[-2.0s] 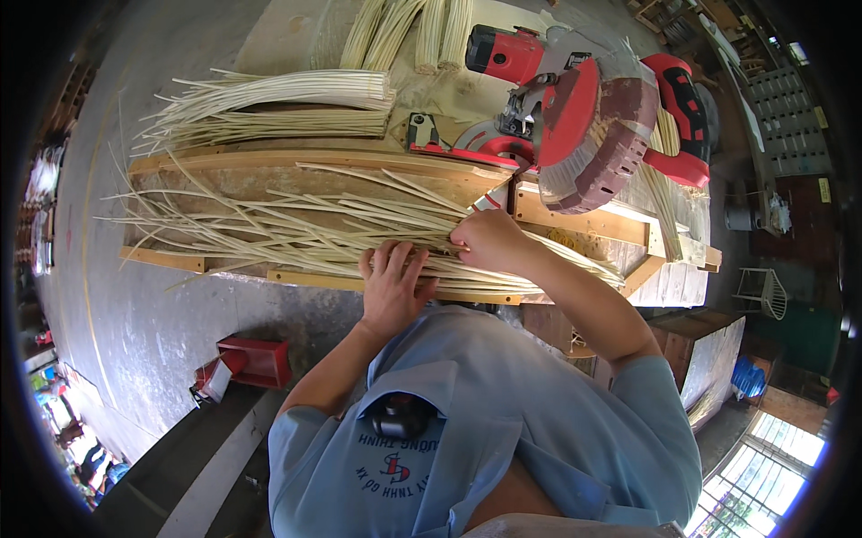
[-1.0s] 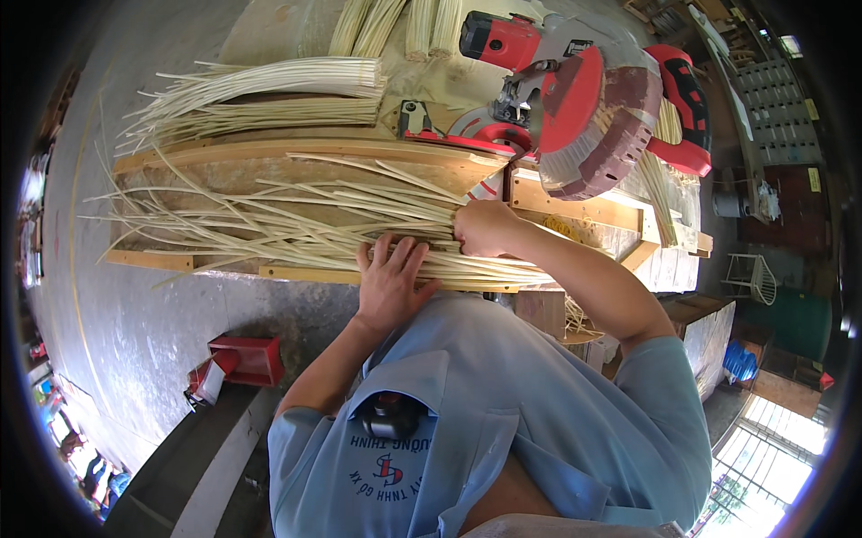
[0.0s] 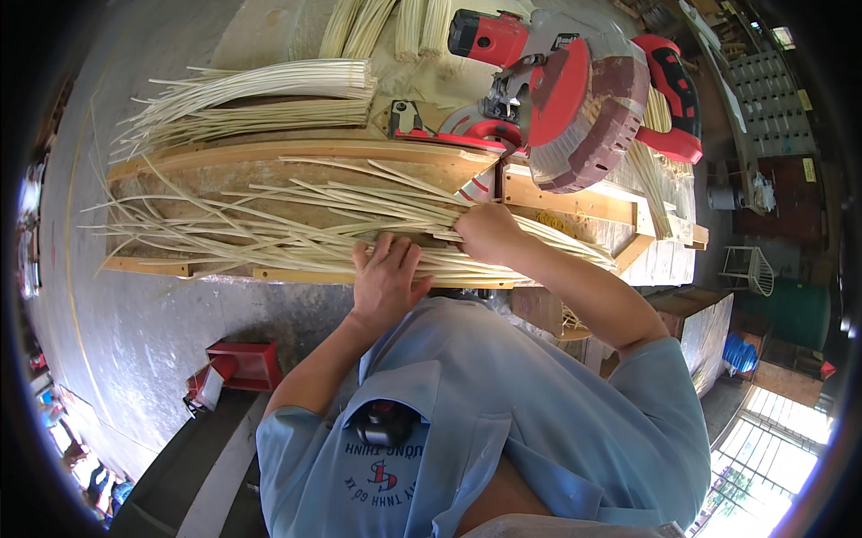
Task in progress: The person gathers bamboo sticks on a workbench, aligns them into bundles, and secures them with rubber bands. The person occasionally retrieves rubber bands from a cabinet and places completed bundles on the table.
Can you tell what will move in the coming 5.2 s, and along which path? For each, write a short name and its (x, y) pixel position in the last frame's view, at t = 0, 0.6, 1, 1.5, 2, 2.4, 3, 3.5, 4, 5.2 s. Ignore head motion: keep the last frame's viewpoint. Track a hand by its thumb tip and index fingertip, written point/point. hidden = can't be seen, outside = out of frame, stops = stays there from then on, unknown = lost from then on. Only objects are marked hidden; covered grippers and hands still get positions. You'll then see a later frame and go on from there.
large bundle of long bamboo sticks: (381, 226) (382, 229) (376, 227) (370, 225) (400, 228) (441, 211) (448, 229) stops
small handful of bamboo sticks: hidden hidden hidden hidden hidden (639, 302) (666, 345) (649, 332) (649, 294) (584, 194)
left hand: (428, 280)/(416, 252) (430, 289)/(418, 252) (431, 288)/(420, 242) (433, 272)/(443, 200) (413, 247)/(427, 193) (422, 269)/(439, 199) (532, 305)/(539, 274) (557, 318)/(558, 295) (536, 256)/(527, 255) (478, 293)/(476, 280)
right hand: (466, 245)/(470, 239) (474, 244)/(475, 237) (462, 251)/(469, 237) (460, 253)/(471, 239) (356, 260)/(370, 243) (637, 355)/(615, 333) (696, 351)/(686, 349) (676, 334)/(667, 335) (625, 347)/(631, 331) (517, 208)/(514, 188)

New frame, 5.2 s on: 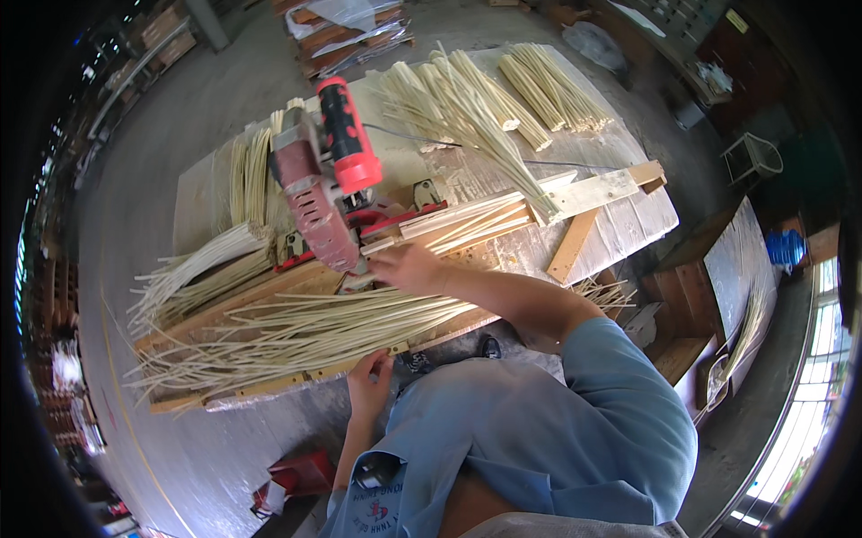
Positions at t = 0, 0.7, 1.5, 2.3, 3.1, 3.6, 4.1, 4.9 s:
large bundle of long bamboo sticks: (337, 327) (337, 327) (350, 324) (352, 323) (358, 330) (375, 324) (382, 319) (383, 315)
small handful of bamboo sticks: (444, 230) (673, 320) hidden hidden hidden hidden hidden hidden
left hand: (388, 363)/(384, 353) (451, 343)/(451, 332) (440, 338)/(433, 307) (437, 330)/(436, 285) (440, 328)/(435, 285) (479, 318)/(466, 279) (489, 317)/(486, 270) (497, 307)/(497, 276)
right hand: (383, 280)/(371, 266) (719, 311)/(705, 314) (547, 303)/(544, 306) (496, 307)/(496, 301) (484, 310)/(476, 282) (510, 303)/(500, 277) (489, 292)/(496, 293) (530, 288)/(531, 303)

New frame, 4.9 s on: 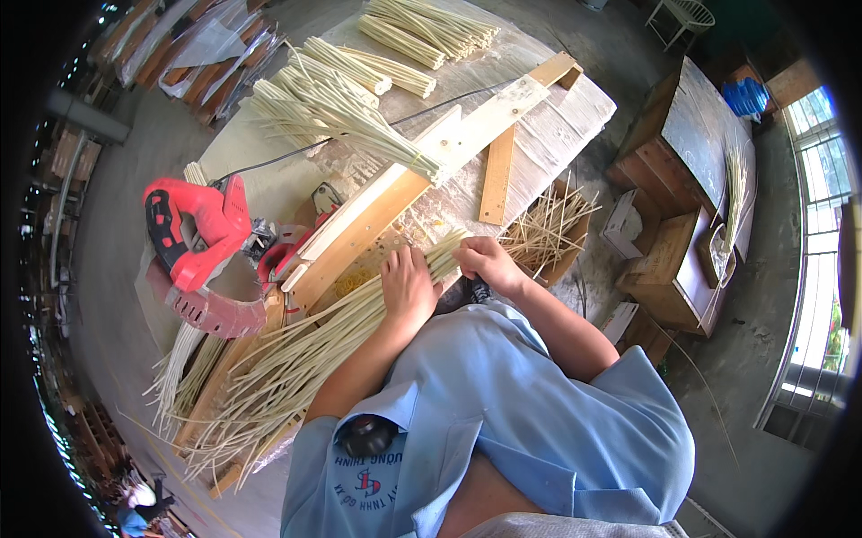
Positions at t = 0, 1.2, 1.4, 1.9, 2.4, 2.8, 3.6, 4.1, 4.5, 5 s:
large bundle of long bamboo sticks: (330, 336) (356, 311) (352, 310) (343, 318) (336, 314) (333, 315) (357, 307) stops
left hand: (436, 283)/(420, 253) (437, 264)/(428, 237) (437, 253)/(428, 239) (443, 240)/(434, 233) (454, 253)/(444, 233) (452, 249)/(446, 235) (448, 257)/(440, 239) (449, 259)/(439, 241) (450, 262)/(439, 244) (447, 262)/(435, 238)
right hand: (455, 254)/(464, 269) (480, 293)/(474, 298) (461, 278)/(449, 280) (451, 246)/(466, 223) (489, 225)/(496, 230) (481, 215)/(486, 228) (456, 226)/(463, 229) (452, 226)/(452, 237) (449, 206)/(452, 248) (461, 204)/(441, 227)

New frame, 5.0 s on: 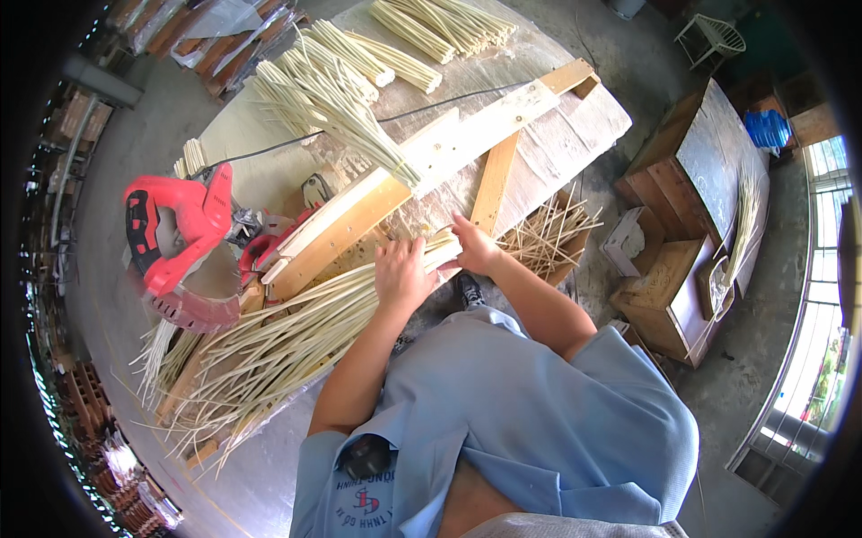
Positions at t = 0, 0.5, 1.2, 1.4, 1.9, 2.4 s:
left hand: (430, 269)/(420, 244) (430, 268)/(416, 233) (438, 278)/(408, 245) (421, 269)/(404, 251) (434, 242)/(427, 234) (424, 250)/(418, 247)
right hand: (453, 209)/(431, 229) (438, 207)/(437, 231) (426, 229)/(427, 225) (424, 220)/(424, 218) (440, 230)/(438, 233) (475, 212)/(469, 218)

